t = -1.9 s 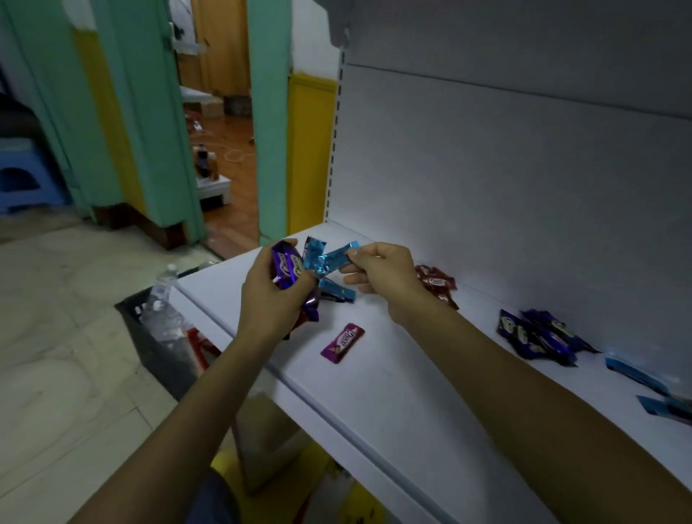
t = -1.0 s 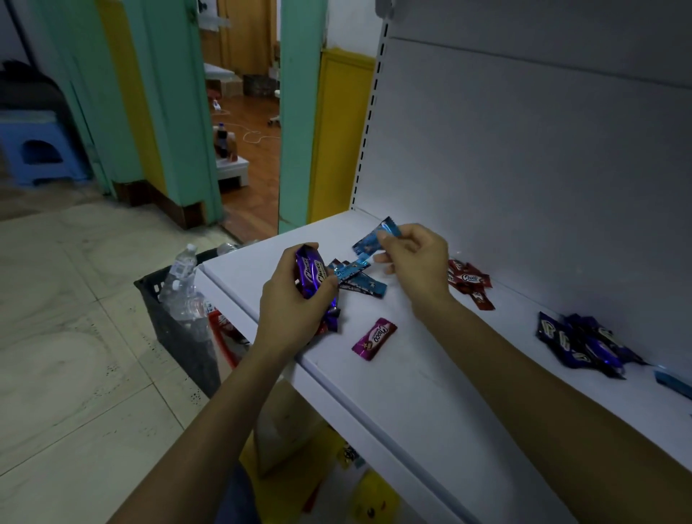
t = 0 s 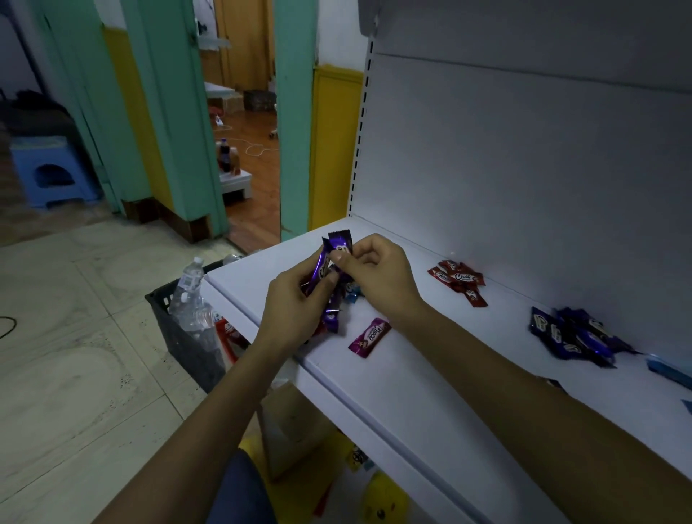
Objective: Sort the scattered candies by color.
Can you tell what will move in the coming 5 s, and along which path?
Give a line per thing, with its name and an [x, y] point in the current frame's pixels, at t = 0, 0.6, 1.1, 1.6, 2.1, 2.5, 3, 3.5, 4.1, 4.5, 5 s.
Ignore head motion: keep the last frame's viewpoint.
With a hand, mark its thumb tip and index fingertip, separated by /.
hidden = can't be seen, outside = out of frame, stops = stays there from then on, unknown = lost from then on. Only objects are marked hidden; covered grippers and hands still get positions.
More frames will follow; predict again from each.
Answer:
handful of mixed candies: [325, 290] [502, 360] [506, 377] [499, 379] [500, 372] [426, 326] [429, 328] [450, 334] [468, 330] [486, 335] [488, 333]
purple wrapped candy: [337, 251] [595, 322] hidden hidden hidden hidden hidden hidden hidden hidden hidden
purple wrapped candy: hidden [501, 329] [509, 333] [598, 309] hidden hidden hidden hidden hidden hidden hidden
purple wrapped candy: hidden hidden hidden hidden hidden hidden [456, 326] [473, 322] [505, 313] [542, 327] [591, 323]
purple wrapped candy: hidden hidden hidden hidden hidden hidden hidden [449, 318] [453, 315] [473, 321] [471, 321]
left hand: [332, 269]/[336, 250] [515, 342]/[517, 335] [530, 344]/[526, 352] [522, 353]/[526, 344] [505, 328]/[516, 327] [426, 298]/[450, 295] [410, 291]/[446, 286] [455, 300]/[479, 302] [482, 323]/[484, 305] [507, 339]/[507, 322] [505, 338]/[505, 320]
right hand: [333, 250]/[345, 258] [608, 325]/[609, 325] [527, 309]/[523, 315] [608, 297]/[608, 293] [592, 300]/[587, 291] [426, 331]/[421, 293] [446, 310]/[453, 278] [460, 319]/[470, 308] [505, 305]/[520, 300] [547, 318]/[559, 321] [589, 322]/[600, 333]

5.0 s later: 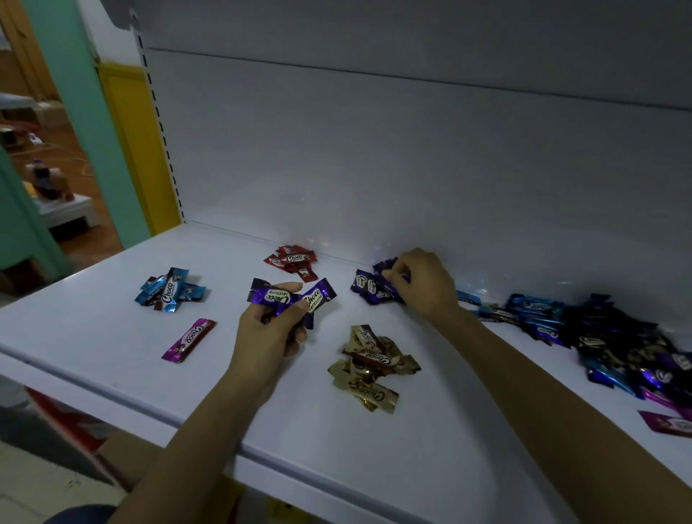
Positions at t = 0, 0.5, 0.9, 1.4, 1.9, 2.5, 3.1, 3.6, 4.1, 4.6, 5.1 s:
handful of mixed candies: [290, 301] [290, 305] [293, 304] [302, 308] [295, 305] [291, 307] [272, 322] [259, 325] [266, 305] [266, 292] [282, 297]
purple wrapped candy: [316, 296] [319, 309] [400, 266] hidden hidden hidden hidden hidden hidden hidden hidden
purple wrapped candy: [272, 295] [280, 294] [284, 292] [305, 294] [358, 259] hidden hidden hidden hidden hidden hidden
purple wrapped candy: hidden hidden [305, 314] [307, 315] [299, 303] [296, 295] [347, 271] hidden hidden hidden hidden
purple wrapped candy: hidden hidden hidden hidden hidden hidden [279, 322] [288, 326] [302, 300] [344, 254] hidden
red wrapped candy: hidden hidden hidden hidden hidden hidden hidden hidden hidden [288, 280] [306, 285]
gold wrapped candy: hidden hidden hidden hidden hidden hidden hidden hidden [265, 303] [258, 287] [281, 288]
dark red wrapped candy: hidden hidden hidden hidden hidden hidden hidden [251, 316] [251, 301] [247, 309] [261, 314]
left hand: [304, 302]/[304, 286] [298, 300]/[311, 288] [299, 300]/[308, 296] [303, 300]/[317, 296] [297, 305]/[299, 288] [295, 308]/[305, 291] [277, 309]/[278, 287] [234, 281]/[277, 287] [256, 280]/[292, 285] [275, 290]/[282, 284] [294, 295]/[302, 283]
right hand: [388, 270]/[398, 277] [323, 298]/[327, 297] [409, 261]/[413, 262] [319, 303]/[311, 285] [381, 282]/[377, 279] [298, 298]/[294, 287] [358, 276]/[363, 275] [263, 342]/[259, 307] [285, 293]/[278, 299] [337, 248]/[336, 239] [323, 250]/[327, 278]

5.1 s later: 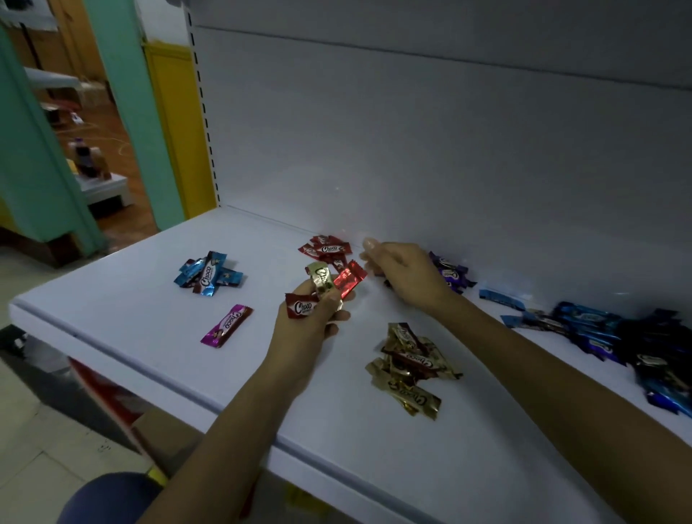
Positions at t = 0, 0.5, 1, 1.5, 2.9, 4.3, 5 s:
handful of mixed candies: [323, 290] [313, 283] [272, 285] [269, 286] hidden hidden hidden
red wrapped candy: [348, 279] [359, 262] [321, 254] hidden hidden hidden hidden
gold wrapped candy: [322, 280] [313, 279] [284, 272] [290, 271] hidden hidden hidden
dark red wrapped candy: [302, 306] [280, 302] [260, 298] [254, 295] [348, 278] hidden hidden
pile of mixed candies: [627, 344] [627, 344] [627, 344] [627, 344] [627, 344] outside outside
left hand: [336, 289]/[344, 276] [317, 287]/[334, 281] [281, 276]/[289, 278] [279, 270]/[286, 273] [345, 332]/[329, 287] [590, 365]/[552, 304] outside/[626, 313]
right hand: [366, 243]/[366, 272] [371, 254]/[365, 254] [322, 263]/[319, 251] [294, 226]/[288, 253] [366, 276]/[361, 273] outside outside

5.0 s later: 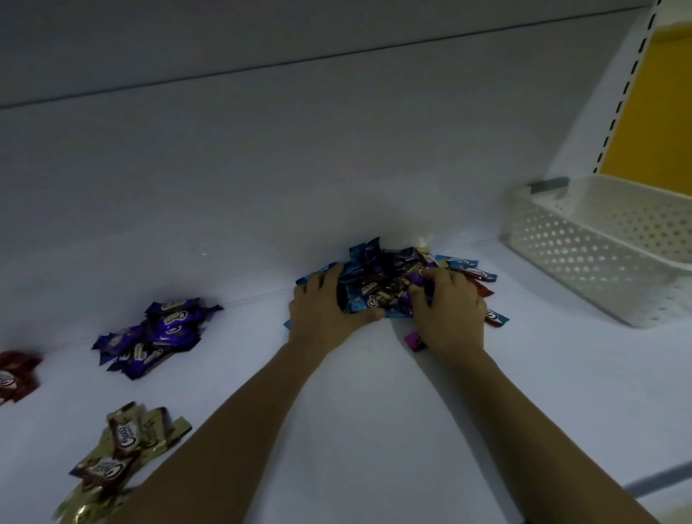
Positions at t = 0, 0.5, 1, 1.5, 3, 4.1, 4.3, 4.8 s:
pile of mixed candies: [387, 283] [411, 275] [430, 274] [438, 280] [238, 374] stops
handful of gold, blue and purple candies: hidden hidden [401, 275] [366, 250] [330, 274] outside outside outside
blue wrapped candy: hidden hidden hidden hidden [353, 230] outside outside outside
purple wrapped candy: hidden hidden hidden hidden [303, 264] outside outside outside
left hand: [385, 312]/[339, 260] [415, 306]/[380, 239] [410, 288]/[401, 241] [375, 269]/[346, 216] [341, 256]/[354, 253] outside outside outside
right hand: [415, 283]/[426, 271] [424, 288]/[428, 266] [422, 283]/[432, 262] [412, 287]/[423, 265] [319, 243]/[348, 213] outside outside outside

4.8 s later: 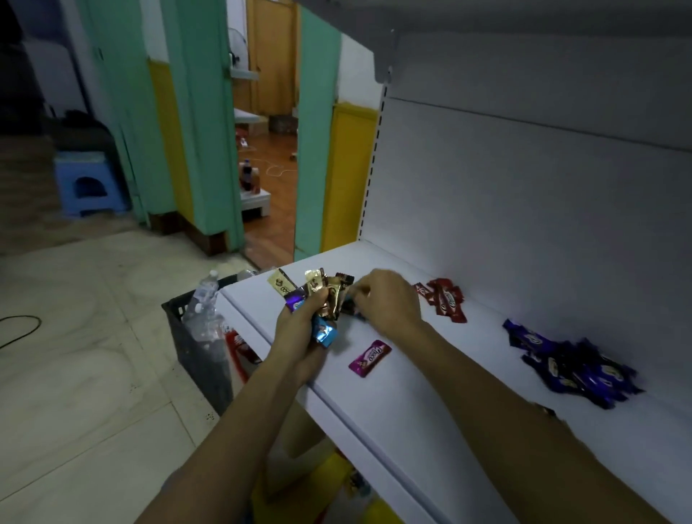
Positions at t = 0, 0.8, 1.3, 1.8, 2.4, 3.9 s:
handful of gold, blue and purple candies: [314, 303] [351, 298] [502, 365] [503, 405] [497, 401] [507, 422]
gold wrapped candy: hidden [382, 286] [549, 365] [571, 439] hidden hidden
gold wrapped candy: hidden hidden hidden [521, 389] [518, 388] [555, 436]
gold wrapped candy: [282, 283] [326, 266] [489, 320] [485, 366] [478, 365] [503, 386]
purple wrapped candy: [295, 299] [340, 293] [496, 355] [489, 400] [484, 401] [499, 417]
left hand: [327, 291]/[334, 285] [371, 289]/[369, 275] [539, 367]/[537, 363] [529, 402]/[533, 400] [524, 401]/[533, 393] [534, 413]/[544, 437]
right hand: [355, 283]/[355, 289] [381, 280]/[376, 281] [552, 344]/[540, 355] [583, 428]/[575, 439] [589, 416]/[592, 415] [574, 412]/[578, 415]

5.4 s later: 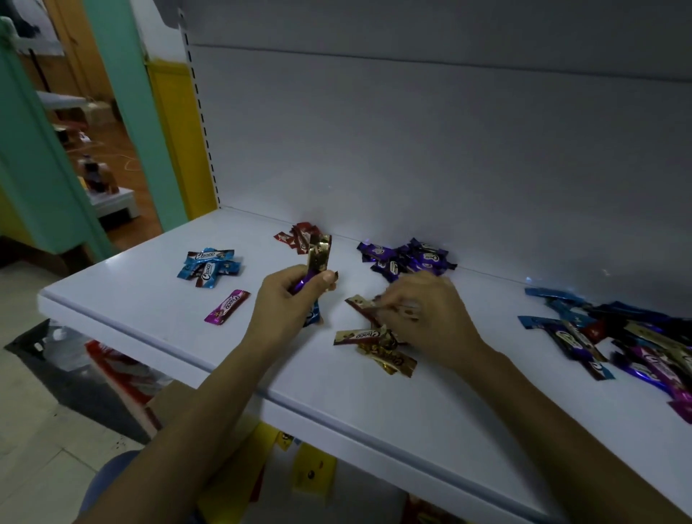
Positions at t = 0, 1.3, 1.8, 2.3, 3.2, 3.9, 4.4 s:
handful of gold, blue and purple candies: [314, 279] [299, 287] [303, 288] [322, 269] [385, 241] [362, 266] [339, 272]
purple wrapped candy: [302, 283] [293, 275] [313, 272] [357, 246] hidden hidden hidden
gold and brown wrapped candy: hidden [319, 282] [325, 282] [323, 260] [405, 233] [441, 235] hidden
left hand: [328, 271]/[336, 273] [305, 270]/[318, 283] [313, 281]/[314, 273] [337, 254]/[337, 252] [398, 233]/[400, 226] [368, 248]/[382, 244] [344, 255]/[350, 250]
right hand: [375, 307]/[375, 311] [332, 274]/[347, 295] [325, 255]/[325, 263] [366, 244]/[364, 246] [414, 234]/[410, 236] [451, 236]/[441, 245] [369, 309]/[373, 301]

